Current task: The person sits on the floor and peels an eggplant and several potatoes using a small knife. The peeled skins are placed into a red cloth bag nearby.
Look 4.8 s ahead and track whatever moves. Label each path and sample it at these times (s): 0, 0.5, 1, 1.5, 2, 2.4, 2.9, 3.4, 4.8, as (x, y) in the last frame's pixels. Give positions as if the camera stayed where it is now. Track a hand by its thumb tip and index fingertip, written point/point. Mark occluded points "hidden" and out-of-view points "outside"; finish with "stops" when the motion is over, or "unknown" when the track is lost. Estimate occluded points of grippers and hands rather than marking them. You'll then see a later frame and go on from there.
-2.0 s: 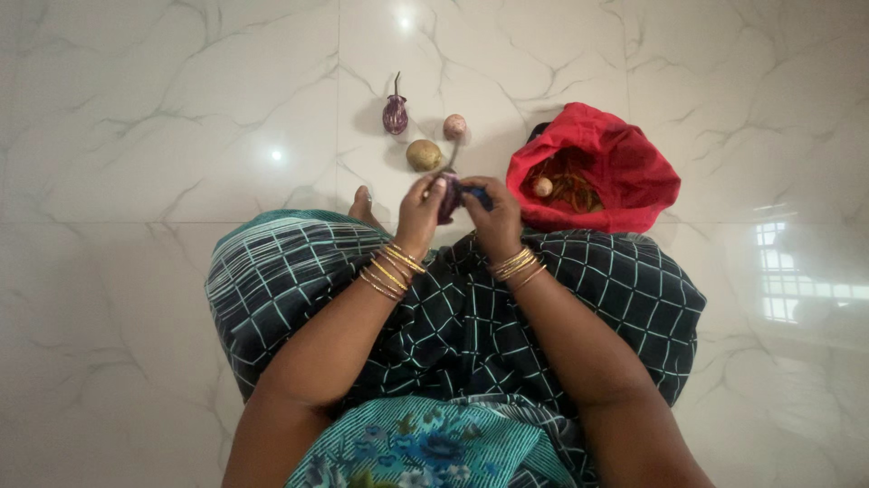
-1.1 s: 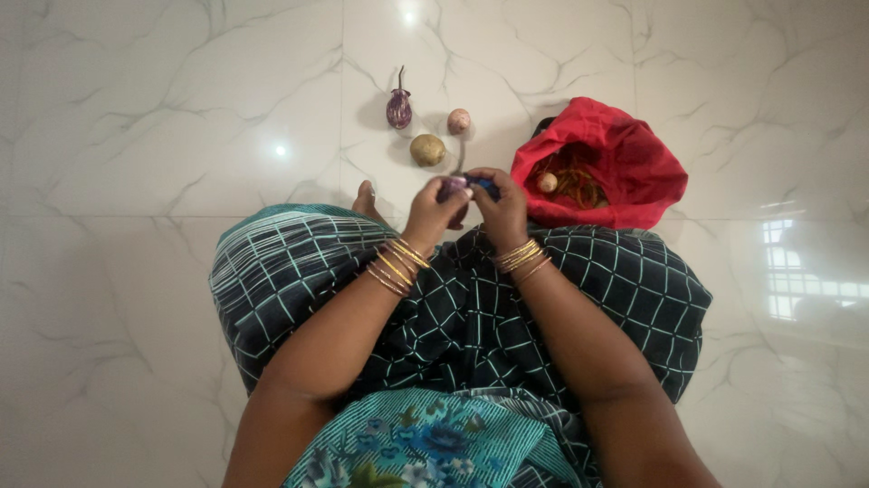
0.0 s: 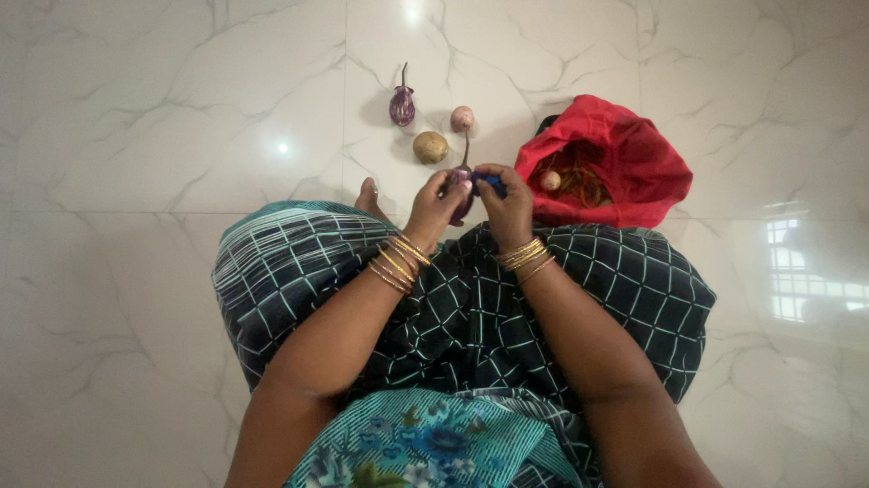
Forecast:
purple eggplant with long stem: (460, 194) (458, 192) (450, 187) (463, 193) (468, 190) (456, 185) (433, 170) (465, 189) (452, 177)
small blue-handled knife: (487, 182) (485, 182) (478, 186) (493, 177) (500, 171) (484, 176) (468, 190) (492, 176) (480, 181)
left hand: (466, 186)/(464, 179) (465, 187)/(460, 183) (459, 183)/(448, 163) (473, 191)/(469, 164) (486, 210)/(472, 182) (479, 201)/(459, 169) (442, 163)/(435, 152) (472, 186)/(469, 171) (451, 168)/(454, 163)
right hand: (480, 183)/(480, 171) (475, 184)/(477, 171) (470, 188)/(472, 175) (485, 177)/(488, 165) (493, 172)/(491, 160) (480, 182)/(477, 168) (462, 195)/(459, 179) (486, 177)/(489, 163) (468, 186)/(478, 169)

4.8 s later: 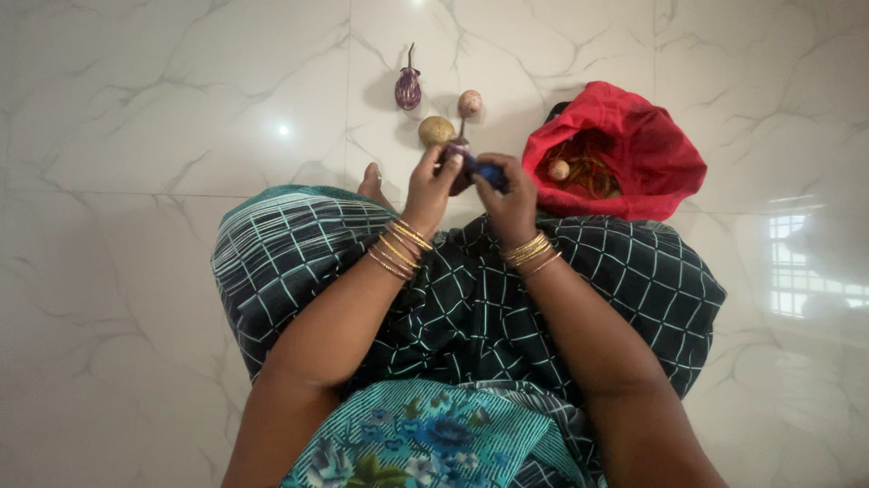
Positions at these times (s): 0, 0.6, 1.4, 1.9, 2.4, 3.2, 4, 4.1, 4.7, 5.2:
purple eggplant with long stem: (458, 168) (460, 172) (449, 167) (448, 167) (459, 167) (437, 160) (464, 180) (473, 182) (474, 184) (465, 178)
small blue-handled knife: (486, 172) (488, 170) (471, 185) (477, 181) (487, 177) (468, 182) (493, 172) (501, 168) (503, 168) (494, 171)
left hand: (457, 159)/(460, 154) (450, 156)/(461, 148) (452, 153)/(455, 141) (448, 147)/(449, 138) (452, 152)/(456, 146) (438, 143)/(438, 141) (469, 169)/(468, 165) (478, 172)/(478, 167) (481, 170)/(482, 167) (467, 166)/(466, 166)
right hand: (474, 177)/(484, 159) (478, 173)/(486, 158) (463, 188)/(464, 175) (467, 183)/(472, 170) (475, 176)/(477, 163) (462, 188)/(461, 174) (483, 174)/(486, 162) (491, 167)/(493, 156) (493, 167)/(495, 157) (486, 172)/(488, 160)

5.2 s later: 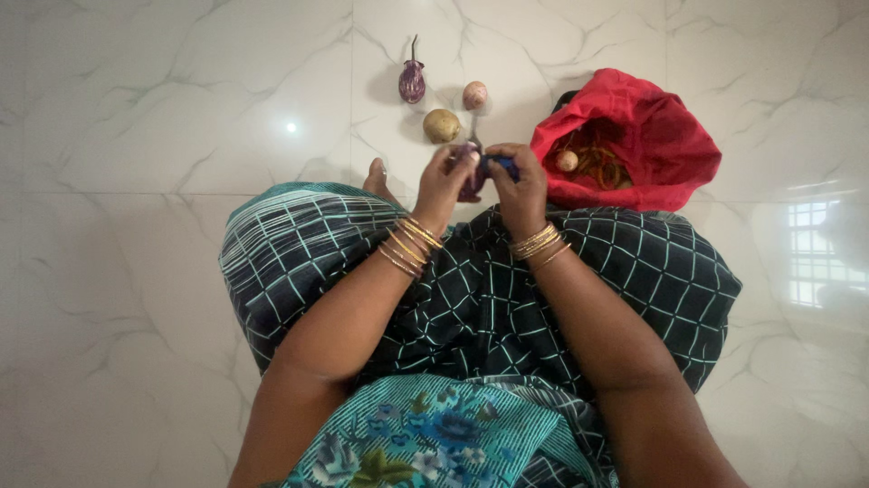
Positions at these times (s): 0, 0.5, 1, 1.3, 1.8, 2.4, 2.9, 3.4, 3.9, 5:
purple eggplant with long stem: (470, 171) (451, 161) (453, 161) (472, 171) (464, 167) (455, 164) (449, 162) (467, 175) (475, 178) (466, 162)
small blue-handled knife: (500, 164) (482, 176) (480, 178) (500, 168) (489, 172) (484, 175) (476, 182) (499, 171) (504, 164) (490, 172)
left hand: (472, 159)/(471, 159) (447, 139)/(452, 140) (457, 145)/(453, 141) (478, 160)/(478, 149) (461, 156)/(466, 145) (444, 146)/(458, 143) (443, 141)/(448, 141) (475, 163)/(471, 160) (483, 164)/(482, 165) (469, 157)/(466, 147)
right hand: (491, 165)/(493, 153) (475, 179)/(475, 167) (472, 182)/(472, 170) (491, 167)/(494, 155) (479, 176)/(484, 165) (473, 181)/(477, 169) (465, 188)/(466, 174) (483, 169)/(487, 159) (492, 164)/(496, 153) (476, 174)/(481, 164)

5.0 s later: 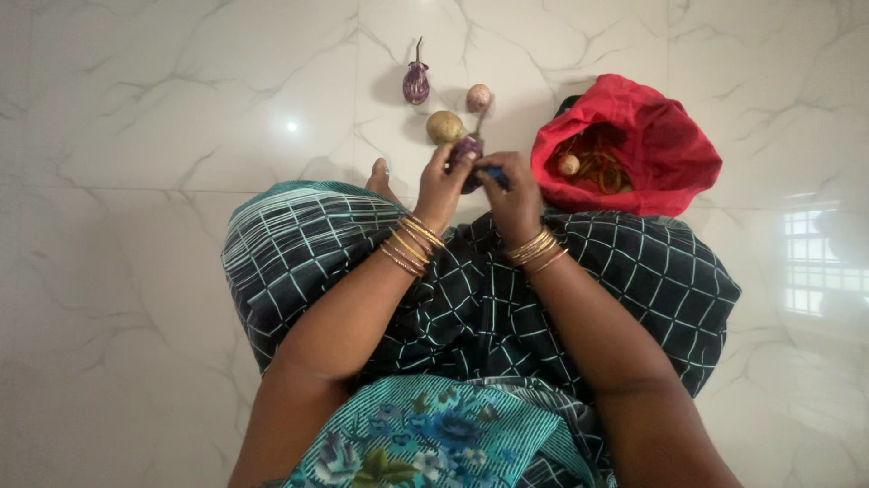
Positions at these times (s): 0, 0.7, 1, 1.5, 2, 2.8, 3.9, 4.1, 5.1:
purple eggplant with long stem: (468, 163) (478, 172) (465, 165) (473, 173) (478, 179) (458, 165) (465, 168) (471, 171) (464, 167)
small blue-handled knife: (493, 174) (509, 164) (499, 171) (503, 168) (509, 166) (490, 175) (498, 172) stops
left hand: (472, 158)/(469, 148) (472, 161)/(473, 157) (456, 149)/(464, 148) (479, 164)/(476, 164) (488, 168)/(482, 167) (467, 146)/(460, 148) (475, 155)/(466, 155) (477, 159)/(471, 160) (467, 153)/(461, 150)
right hand: (479, 175)/(484, 165) (496, 164)/(502, 154) (485, 173)/(488, 162) (489, 167)/(495, 157) (495, 165)/(501, 156) (477, 177)/(482, 167) (482, 173)/(489, 162) stops

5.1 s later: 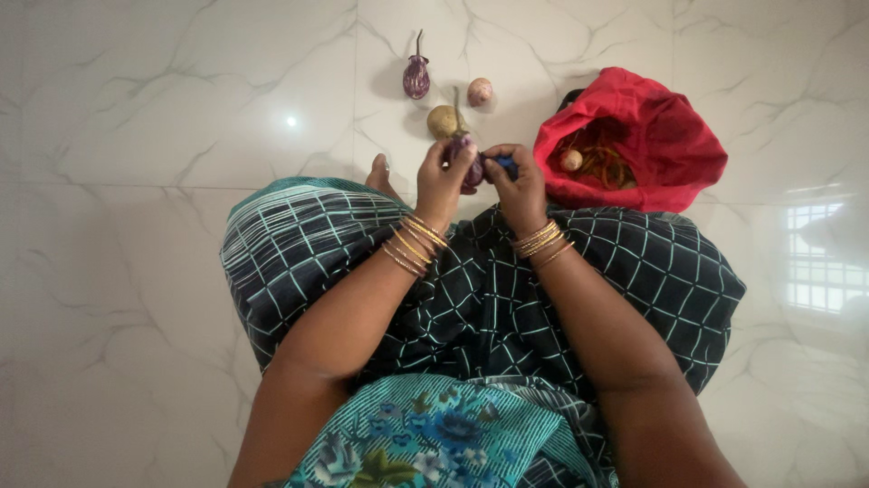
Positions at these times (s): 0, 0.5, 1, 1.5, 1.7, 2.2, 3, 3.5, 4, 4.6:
purple eggplant with long stem: (466, 161) (477, 172) (481, 174) (483, 178) (462, 161) (464, 166) (468, 168) (469, 167) (463, 160) (462, 159)
left hand: (469, 148)/(463, 144) (484, 158)/(480, 151) (486, 162)/(491, 151) (493, 168)/(491, 156) (469, 150)/(467, 147) (472, 157)/(460, 148) (479, 162)/(475, 155) (480, 160)/(475, 153) (467, 145)/(458, 143) (470, 147)/(459, 140)
right hand: (487, 164)/(491, 155) (494, 160)/(496, 153) (498, 159)/(503, 148) (504, 161)/(511, 142) (487, 173)/(491, 157) stops

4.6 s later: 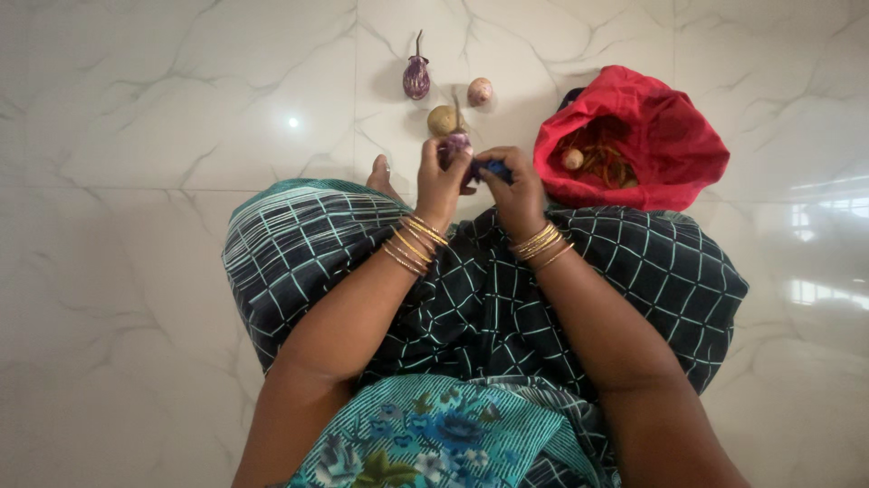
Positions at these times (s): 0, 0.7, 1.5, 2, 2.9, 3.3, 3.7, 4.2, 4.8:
purple eggplant with long stem: (460, 161) (475, 164) (478, 166) (483, 175) (466, 163) (459, 161) (469, 166) (474, 171) (477, 172)
small blue-handled knife: (493, 168) (507, 162) (510, 161) (515, 157) (499, 162) (489, 168) (501, 161) stops
left hand: (468, 150)/(457, 143) (480, 158)/(473, 145) (484, 159)/(478, 144) (491, 163)/(485, 157) (465, 148)/(471, 146) (455, 142)/(460, 137) (473, 153)/(477, 150) stops
right hand: (484, 174)/(485, 160) (493, 163)/(495, 152) (497, 162)/(499, 151) (502, 158)/(505, 145) (487, 167)/(487, 156) (481, 175)/(483, 162) (488, 164)/(490, 151) (491, 162)/(495, 150) (494, 165)/(498, 153)

